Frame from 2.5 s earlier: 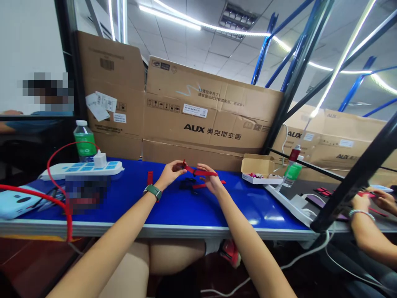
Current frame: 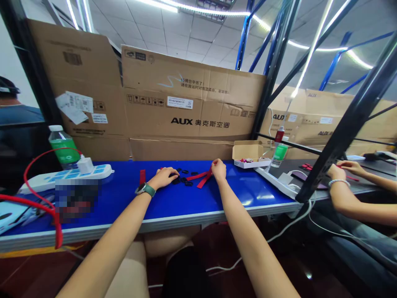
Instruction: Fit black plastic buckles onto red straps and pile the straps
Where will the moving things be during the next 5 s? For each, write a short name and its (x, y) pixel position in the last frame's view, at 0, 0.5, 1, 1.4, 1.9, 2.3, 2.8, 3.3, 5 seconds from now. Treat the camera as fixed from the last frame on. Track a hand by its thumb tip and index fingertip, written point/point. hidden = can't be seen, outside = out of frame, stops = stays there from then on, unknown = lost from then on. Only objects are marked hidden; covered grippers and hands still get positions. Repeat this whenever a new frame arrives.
red strap: (206, 178) (207, 184) (219, 182) (209, 173) (168, 184) (166, 190) (171, 186) (173, 189) (160, 194)
red strap: (197, 176) (200, 176) (206, 175) (191, 168) (143, 188) (148, 193) (164, 189) (162, 192) (153, 196)
red strap: hidden (161, 172) (157, 172) (155, 174) (151, 182) (146, 191) stops
left hand: (177, 175)/(179, 176) (165, 175)/(162, 171) (159, 173)/(159, 168) (162, 174)/(160, 168) (154, 163)/(162, 169) (158, 164)/(163, 166) (162, 168)/(161, 161) (163, 170)/(161, 168) (155, 177)/(163, 173)
right hand: (214, 164)/(213, 163) (205, 171)/(213, 168) (214, 173)/(214, 168) (202, 162)/(202, 151) (161, 172)/(166, 154) (158, 178)/(164, 155) (165, 170)/(171, 156) (170, 169)/(167, 167) (162, 179)/(161, 176)

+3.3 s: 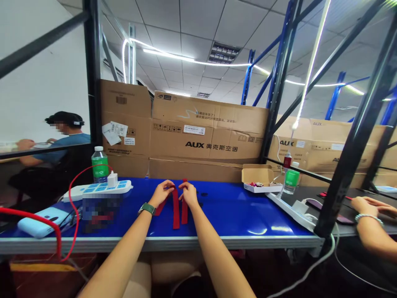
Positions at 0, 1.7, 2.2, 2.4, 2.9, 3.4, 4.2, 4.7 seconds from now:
red strap: (185, 209) (172, 212) (175, 211) (175, 207) (164, 204) (159, 202) stops
red strap: (176, 209) (167, 213) (170, 210) (170, 209) (159, 207) (155, 201) stops
red strap: hidden hidden hidden hidden (153, 209) (147, 200) stops
red strap: (159, 209) (161, 209) (157, 213) (158, 212) (156, 209) (151, 200) stops
left hand: (176, 189)/(174, 187) (168, 195)/(174, 192) (165, 194)/(169, 191) (174, 196)/(172, 188) (164, 196)/(169, 190) (194, 197)/(195, 191) (187, 196)/(191, 188) (177, 196)/(179, 189)
right hand: (182, 188)/(180, 186) (174, 198)/(173, 195) (170, 199)/(168, 197) (181, 192)/(179, 189) (185, 201)/(186, 191) (198, 189)/(195, 185) (204, 188)/(200, 184) unknown

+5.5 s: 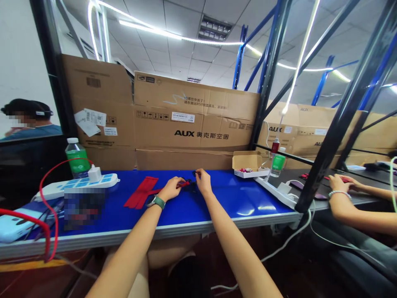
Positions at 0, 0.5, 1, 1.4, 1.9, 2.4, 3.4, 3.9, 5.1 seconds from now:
red strap: (181, 185) (182, 184) (176, 191) (191, 183) (193, 168) (194, 179) (193, 181) (194, 182) (184, 179)
black plastic slide buckle: (195, 172) (186, 174) (170, 171) (171, 172) (167, 166) (179, 175) (184, 178) stops
left hand: (179, 188)/(186, 183) (182, 178)/(185, 174) (170, 171)/(174, 169) (172, 173)/(175, 169) (168, 167)/(170, 162) (179, 176)/(180, 172) (184, 178)/(184, 175) stops
right hand: (197, 173)/(195, 172) (187, 177)/(187, 173) (174, 193)/(175, 190) (173, 192)/(171, 192) (199, 170)/(192, 167) (190, 174)/(189, 178) (188, 178)/(186, 179) (185, 180)/(186, 178) (186, 180)/(188, 176)

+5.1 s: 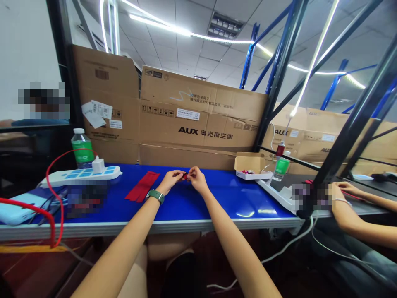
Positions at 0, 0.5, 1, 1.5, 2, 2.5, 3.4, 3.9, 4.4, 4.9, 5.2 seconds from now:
red strap: (186, 176) (186, 178) (187, 177) (185, 169) (179, 171) (184, 190) (189, 192) (182, 177) stops
black plastic slide buckle: (185, 175) (185, 177) (185, 175) (182, 169) (178, 171) (172, 174) hidden hidden hidden hidden hidden
left hand: (186, 175)/(186, 174) (185, 177)/(185, 174) (186, 177)/(185, 174) (180, 171)/(179, 169) (177, 167)/(174, 171) (174, 176)/(177, 173) (193, 197)/(194, 193) (186, 178)/(188, 177) (182, 176)/(185, 177) stops
right hand: (188, 177)/(190, 173) (187, 177)/(189, 173) (185, 177)/(188, 171) (186, 174)/(186, 166) (189, 175)/(185, 173) (198, 173)/(195, 176) (202, 180)/(195, 177) (198, 181)/(195, 179) (202, 178)/(199, 177) (194, 185)/(192, 184) (197, 180)/(191, 178)

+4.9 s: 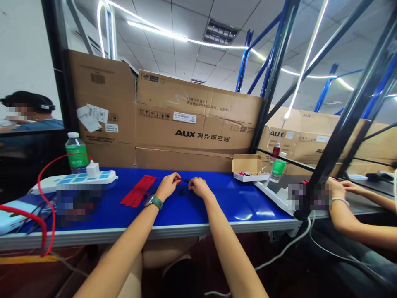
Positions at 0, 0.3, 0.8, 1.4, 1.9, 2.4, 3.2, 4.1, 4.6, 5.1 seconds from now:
left hand: (179, 180)/(181, 180) (179, 181)/(181, 180) (179, 181)/(182, 180) (178, 179)/(181, 178) (179, 180)/(181, 179) (180, 178)/(183, 175) (182, 178)/(182, 175) (183, 178)/(180, 178) (184, 180)/(182, 177) (183, 189)/(183, 177)
right hand: (191, 188)/(189, 187) (194, 184)/(188, 181) (189, 180)/(187, 180) (187, 178)/(187, 172) (185, 177)/(187, 174) (187, 174)/(188, 173) (186, 175)/(189, 176) (185, 178)/(186, 176) (183, 179)/(185, 180) (193, 177)/(193, 177)

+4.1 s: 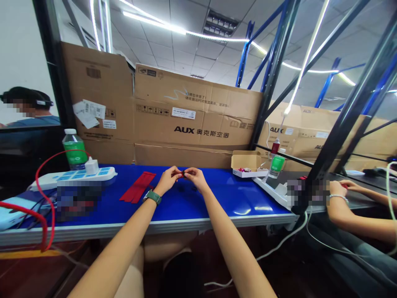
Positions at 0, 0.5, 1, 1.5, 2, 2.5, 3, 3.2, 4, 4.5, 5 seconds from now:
left hand: (183, 175)/(180, 175) (184, 176)/(181, 173) (183, 185)/(183, 173) (177, 183)/(178, 180) (179, 168)/(180, 167) (181, 170)/(181, 170) stops
right hand: (184, 174)/(186, 172) (183, 176)/(185, 176) (192, 173)/(193, 174) (194, 173)/(195, 173) (188, 170)/(185, 169) (185, 173)/(182, 173) (185, 172)/(182, 173) (185, 173)/(182, 174) (184, 175)/(183, 177) (184, 173)/(182, 175) (183, 172)/(181, 172)

